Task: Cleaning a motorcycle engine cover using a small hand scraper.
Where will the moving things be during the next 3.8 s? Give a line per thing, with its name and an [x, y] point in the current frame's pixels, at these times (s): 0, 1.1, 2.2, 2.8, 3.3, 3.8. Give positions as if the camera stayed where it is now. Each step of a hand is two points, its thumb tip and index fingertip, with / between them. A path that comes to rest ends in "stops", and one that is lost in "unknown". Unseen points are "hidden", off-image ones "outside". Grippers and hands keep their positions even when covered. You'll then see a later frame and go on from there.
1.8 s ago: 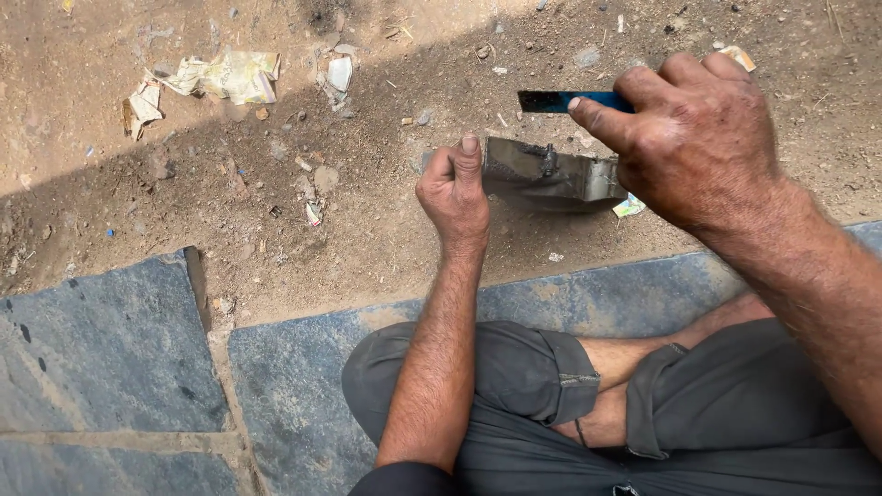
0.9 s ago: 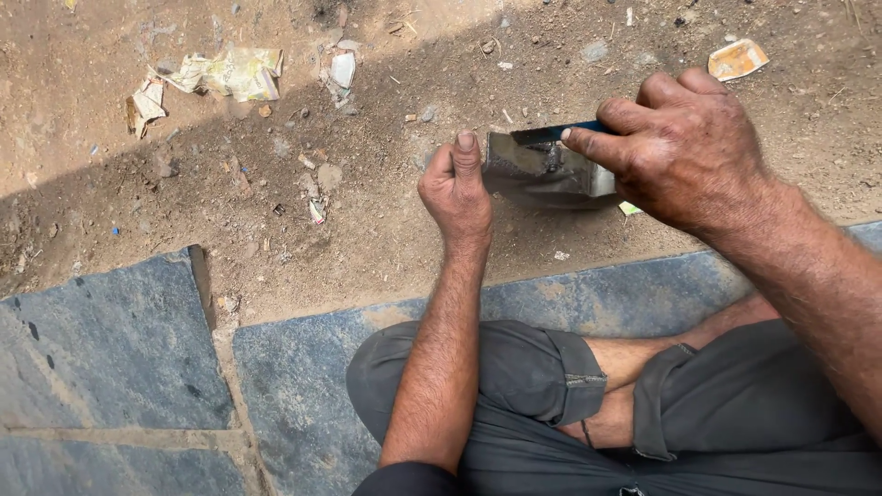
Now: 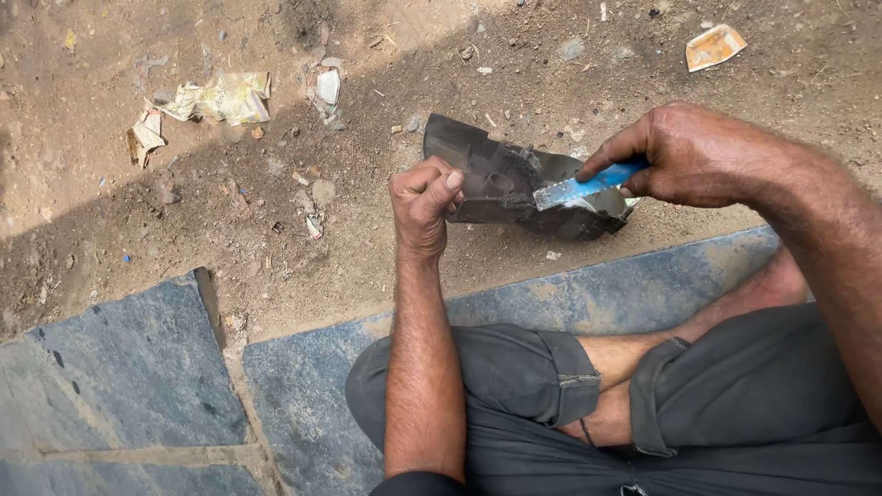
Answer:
dark grey metal engine cover: [521, 179] [520, 176] [520, 160] [518, 159] [522, 161] [522, 165]
blue hacksaw-blade scraper: [590, 183] [565, 153] [557, 140] [556, 139] [553, 146] [523, 133]
left hand: [458, 173]/[451, 199] [411, 148]/[439, 172] [467, 160]/[436, 132] [454, 158]/[428, 143] [455, 164]/[429, 151] [471, 170]/[444, 157]
right hand: [616, 196]/[588, 175] [599, 164]/[573, 137] [581, 155]/[560, 125] [583, 155]/[563, 125] [575, 168]/[557, 135] [545, 163]/[529, 122]

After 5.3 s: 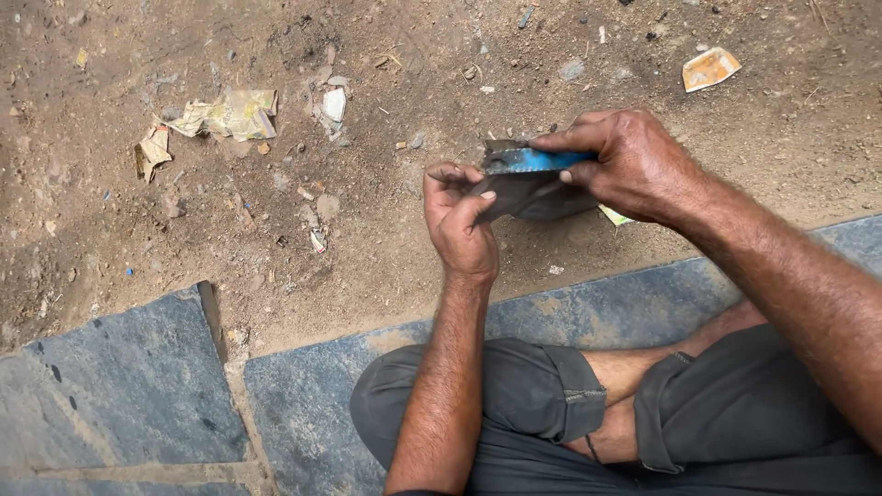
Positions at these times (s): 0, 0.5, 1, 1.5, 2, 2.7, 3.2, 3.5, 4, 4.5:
dark grey metal engine cover: [540, 186] [552, 175] [543, 175] [534, 183] [540, 175] [536, 183] [544, 181] [542, 177] [535, 185] [552, 167]
blue hacksaw-blade scraper: [540, 161] [699, 46] [632, 93] [558, 161] [609, 119] [562, 158] [568, 154] [541, 140] [551, 170] [522, 196]
left hand: [483, 197]/[455, 171] [468, 196]/[437, 168] [457, 192]/[428, 167] [462, 190]/[433, 162] [462, 189]/[434, 163] [471, 188]/[444, 162] [474, 193]/[448, 165] stops
right hand: [561, 182]/[535, 150] [724, 88]/[709, 68] [649, 115]/[639, 85] [565, 189]/[555, 141] [616, 111]/[578, 127] [576, 181]/[569, 147] [579, 170]/[571, 137] [557, 166]/[548, 127] [557, 203]/[550, 157] [541, 231]/[530, 195]

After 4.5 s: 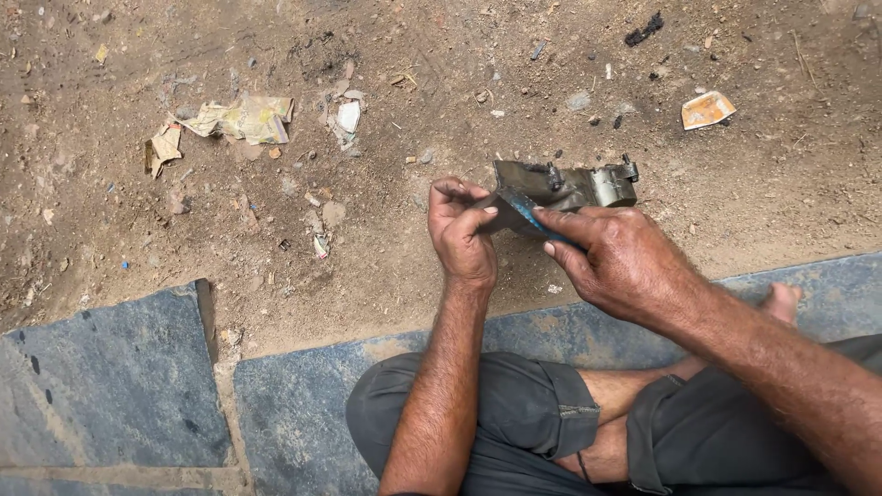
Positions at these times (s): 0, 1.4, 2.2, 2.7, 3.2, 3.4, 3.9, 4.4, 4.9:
dark grey metal engine cover: [560, 192] [516, 206] [543, 203] [551, 205] [569, 212] [558, 203] [547, 205] [549, 206] [537, 206]
blue hacksaw-blade scraper: [532, 216] outside outside outside [852, 67] [611, 164] [575, 184] [572, 180] [567, 184]
left hand: [487, 212]/[461, 186] [438, 217]/[408, 193] [459, 213]/[431, 190] [467, 218]/[440, 194] [484, 215]/[460, 191] [480, 209]/[458, 193] [483, 204]/[462, 190] [485, 210]/[463, 194] [478, 206]/[457, 196]
right hand: [548, 251]/[538, 216] outside outside outside outside/[842, 69] [655, 182]/[613, 165] [608, 198]/[572, 181] [604, 196]/[574, 177] [602, 197]/[566, 174]

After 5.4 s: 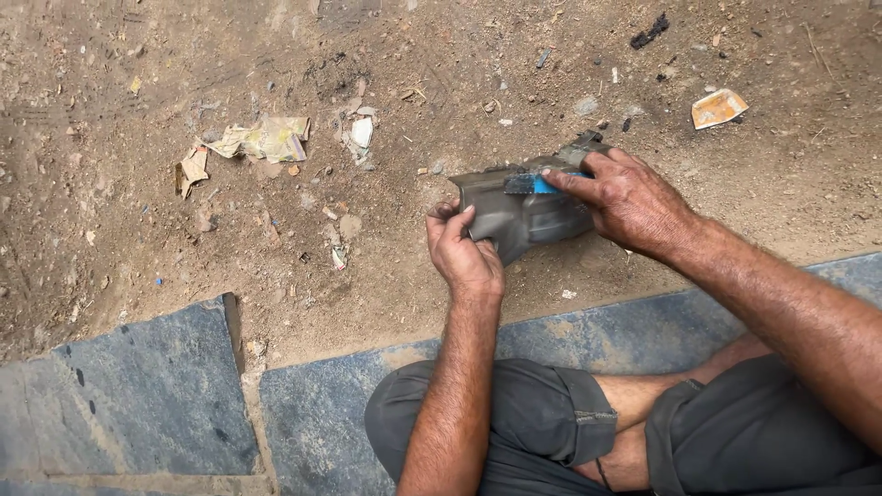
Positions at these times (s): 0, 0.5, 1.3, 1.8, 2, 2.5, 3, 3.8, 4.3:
dark grey metal engine cover: [526, 209] [526, 212] [534, 211] [544, 208] [546, 213] [548, 214] [557, 209] [556, 207] [547, 208]
blue hacksaw-blade scraper: [544, 183] [538, 188] [549, 189] [569, 169] [533, 185] [529, 184] [563, 174] [548, 168] [560, 186]
left hand: [467, 211]/[452, 206] [469, 217]/[453, 210] [473, 216]/[459, 210] [481, 217]/[459, 205] stops
right hand: [589, 195]/[545, 173] [585, 204]/[541, 180] [590, 207]/[545, 182] [602, 179]/[570, 161] [570, 198]/[537, 180] [569, 195]/[538, 173] [597, 186]/[573, 164] [582, 189]/[558, 163] [590, 203]/[562, 179]

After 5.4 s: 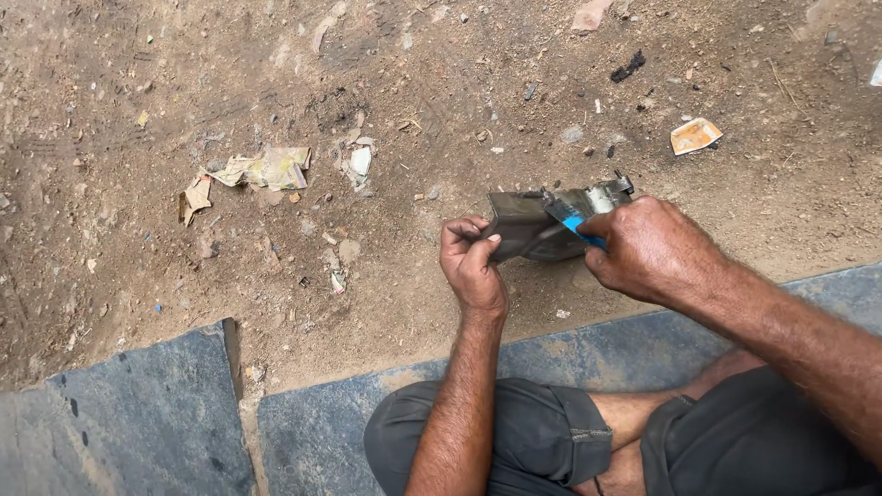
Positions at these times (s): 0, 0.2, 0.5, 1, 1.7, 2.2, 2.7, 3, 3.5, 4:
blue hacksaw-blade scraper: [575, 222] [577, 221] [577, 221] [576, 220] [583, 220] [583, 221] [579, 216] [580, 206] [571, 215] [618, 186]
left hand: [491, 243]/[471, 231] [498, 245]/[480, 235] [502, 249]/[483, 239] [503, 245]/[483, 239] [508, 247]/[490, 238] [508, 248]/[491, 240] [499, 241]/[482, 235] [498, 242]/[477, 235] [495, 241]/[475, 233] [473, 237]/[453, 224]
right hand: [597, 255]/[583, 229] [595, 259]/[587, 237] [593, 258]/[589, 234] [593, 261]/[589, 236] [596, 264]/[596, 240] [597, 261]/[597, 240] [598, 237]/[595, 221] [601, 230]/[594, 213] [586, 236]/[584, 220] [652, 199]/[633, 176]

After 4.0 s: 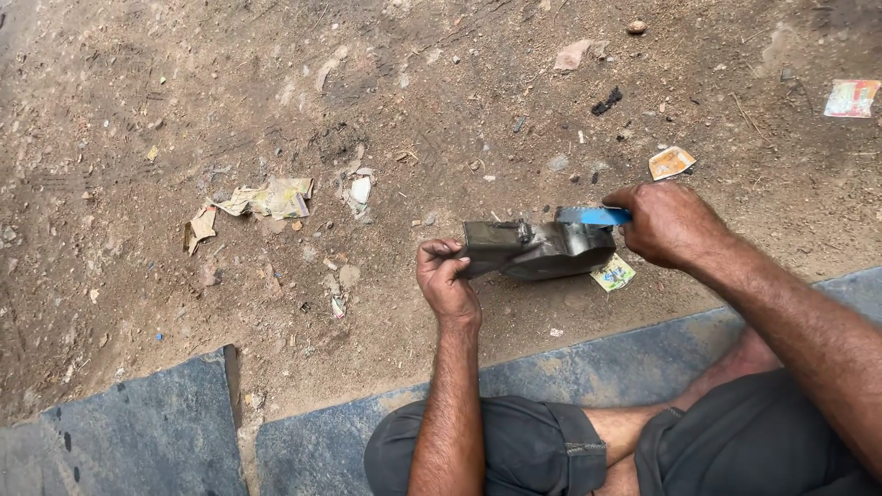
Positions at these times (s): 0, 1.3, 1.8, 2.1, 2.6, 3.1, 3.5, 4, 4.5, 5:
dark grey metal engine cover: [537, 249] [534, 250] [533, 248] [530, 247] [524, 244] [518, 245] [525, 239] stops
blue hacksaw-blade scraper: [595, 216] [592, 229] [569, 232] [566, 236] [561, 233] [547, 241] [632, 189] [620, 191] [611, 191] [580, 212]
right hand: [626, 228]/[608, 207] [622, 231]/[598, 220] [613, 227]/[586, 220] [600, 236]/[578, 227] [604, 240]/[574, 220] [584, 245]/[564, 226] [679, 190]/[653, 179] [662, 196]/[635, 184] [653, 190]/[624, 183] [628, 211]/[589, 198]

